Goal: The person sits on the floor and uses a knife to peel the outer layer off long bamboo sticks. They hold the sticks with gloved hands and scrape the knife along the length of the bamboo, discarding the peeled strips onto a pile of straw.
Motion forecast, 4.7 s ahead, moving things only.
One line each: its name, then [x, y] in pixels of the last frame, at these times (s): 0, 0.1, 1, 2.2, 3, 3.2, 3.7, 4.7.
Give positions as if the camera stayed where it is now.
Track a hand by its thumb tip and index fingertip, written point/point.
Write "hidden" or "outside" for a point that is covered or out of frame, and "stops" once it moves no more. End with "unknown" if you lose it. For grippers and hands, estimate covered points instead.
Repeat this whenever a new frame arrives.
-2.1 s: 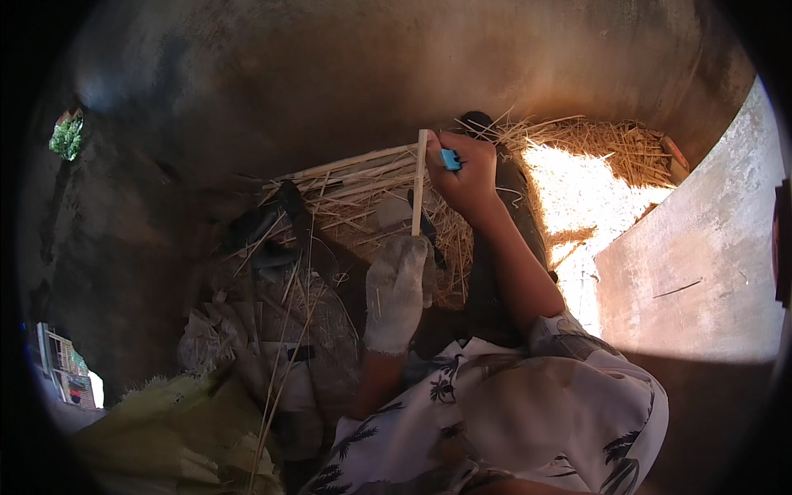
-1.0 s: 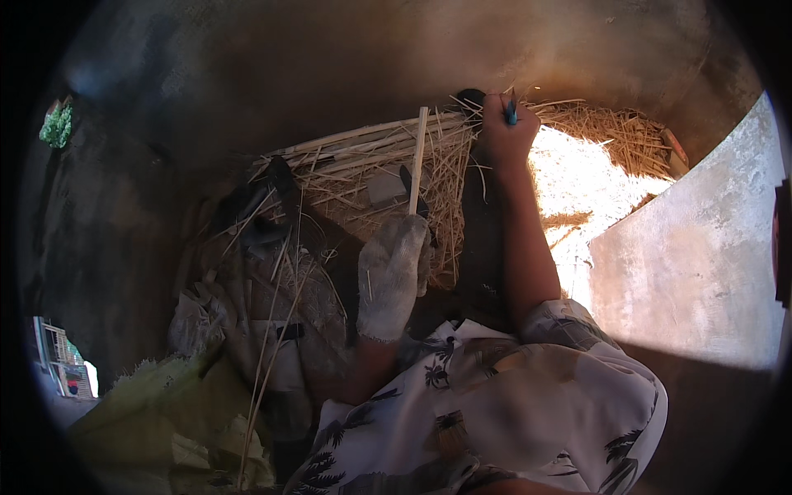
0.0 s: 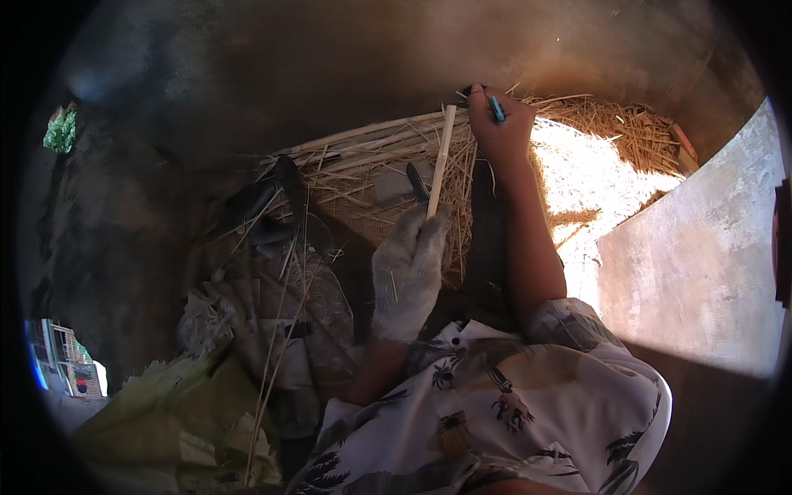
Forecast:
long bamboo stick: [436, 192] [430, 185] [425, 205] [441, 198] [463, 222] [437, 191] [480, 226] [468, 198]
blue utility knife: [496, 109] [464, 124] [467, 54] [469, 161] [579, 32] [475, 143] [539, 17] [578, 50]
left hand: [437, 225]/[438, 220] [429, 219]/[435, 212] [420, 239]/[420, 237] [439, 228]/[452, 233] [454, 259]/[456, 246] [434, 234]/[440, 227] [461, 260]/[462, 256] [469, 235]/[479, 245]
right hand: [472, 94]/[476, 111] [442, 106]/[450, 119] [472, 64]/[482, 76] [466, 154]/[469, 150] [554, 39]/[553, 56] [456, 121]/[466, 129] [530, 27]/[540, 45] [544, 47]/[550, 66]

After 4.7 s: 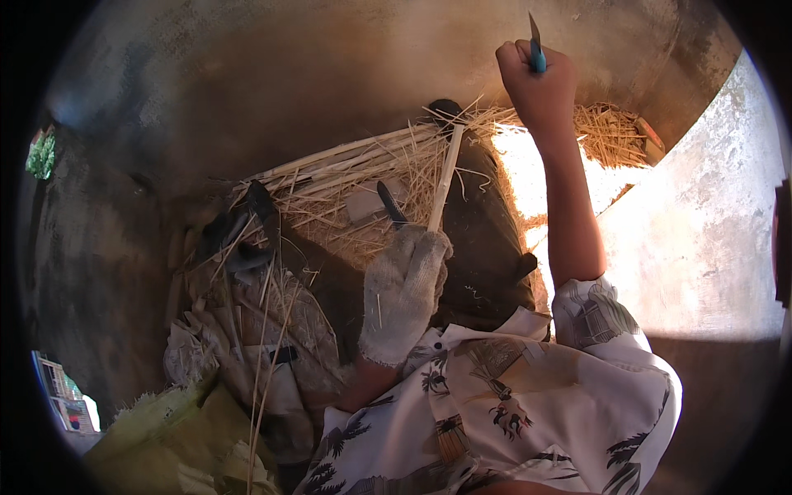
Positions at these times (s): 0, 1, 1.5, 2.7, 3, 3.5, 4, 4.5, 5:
long bamboo stick: [438, 208] [433, 215] [422, 213] [495, 242] [457, 192] [469, 198] [439, 178] [447, 167] [462, 233]
blue utility knife: [536, 57] [532, 83] [450, 184] [581, 51] [488, 164] [543, 42] [463, 141] [519, 124] [557, 127]
left hand: [442, 243]/[452, 252] [436, 254]/[432, 253] [419, 238]/[421, 239] [471, 268]/[472, 262] [453, 224]/[457, 226] [460, 228]/[458, 229] [429, 205]/[445, 229] [443, 191]/[454, 211] [456, 264]/[448, 249]
right hand: [503, 58]/[511, 75] [501, 89]/[506, 101] [451, 178]/[453, 175] [536, 50]/[547, 73] [461, 149]/[472, 148] [523, 56]/[527, 71] [456, 122]/[460, 115] [479, 109]/[457, 129] [527, 99]/[503, 100]

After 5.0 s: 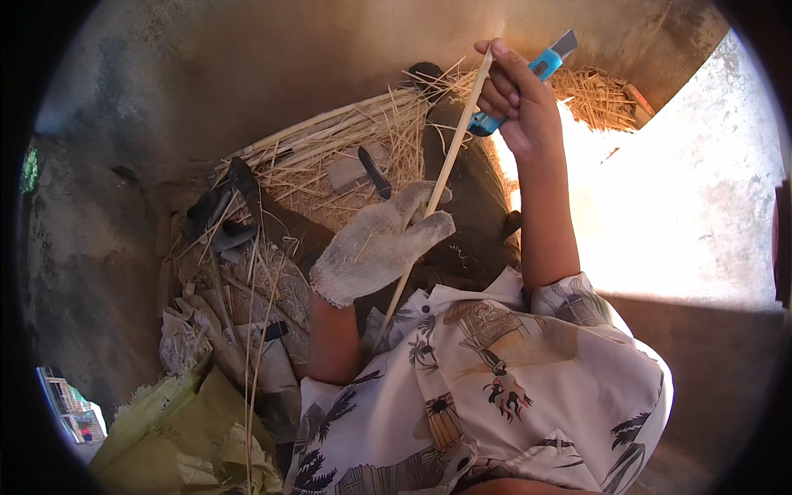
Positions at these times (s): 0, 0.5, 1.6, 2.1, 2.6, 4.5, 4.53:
long bamboo stick: [439, 188] [421, 223] [370, 189] [378, 162] [312, 163] [347, 141] [350, 137]
blue utility knife: [535, 74] hidden [413, 97] [424, 96] [329, 200] [373, 24] [376, 16]
left hand: [435, 222]/[426, 208] [374, 319]/[378, 306] [384, 298]/[377, 284] [361, 303]/[363, 306] [338, 269]/[337, 269] [372, 311]/[368, 316] [373, 314]/[369, 319]
right hand: [501, 47]/[475, 50] outside [385, 83]/[374, 92] [403, 85]/[390, 94] [333, 197]/[336, 192] [390, 26]/[393, 30] [397, 16]/[400, 20]

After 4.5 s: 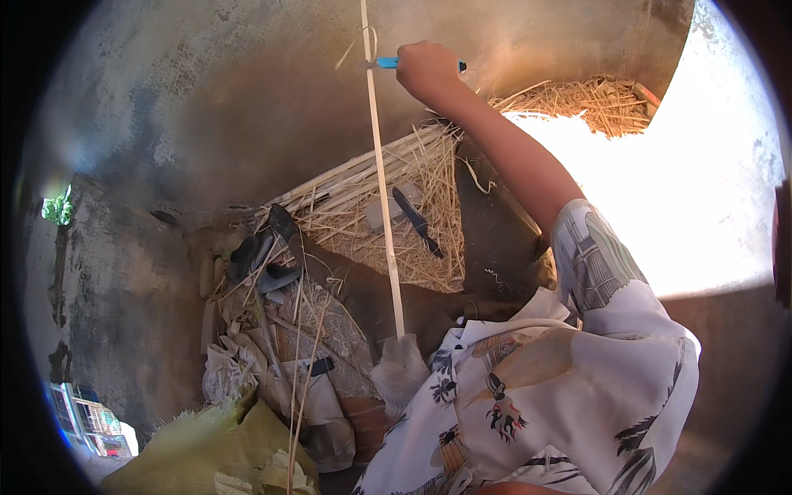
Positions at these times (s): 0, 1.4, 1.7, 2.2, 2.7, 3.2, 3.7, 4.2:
long bamboo stick: [381, 179] [235, 245] [318, 245] [336, 223] [336, 208] [367, 205] [328, 224] [369, 210]
blue utility knife: [390, 63] [395, 155] [385, 147] [368, 199] [355, 224] [368, 167] [348, 245] [365, 172]
left hand: [411, 341]/[408, 346] [267, 245]/[219, 210] [302, 306]/[302, 303] [351, 264]/[363, 267] [364, 260]/[355, 255] [389, 256]/[385, 254] [346, 265]/[357, 264] [391, 257]/[399, 262]
right hand: [409, 61]/[412, 63] [365, 179]/[388, 184] [373, 153]/[371, 133] [359, 209]/[368, 203] [358, 214]/[363, 217] [370, 174]/[376, 179] [355, 240]/[354, 238] [369, 171]/[373, 170]

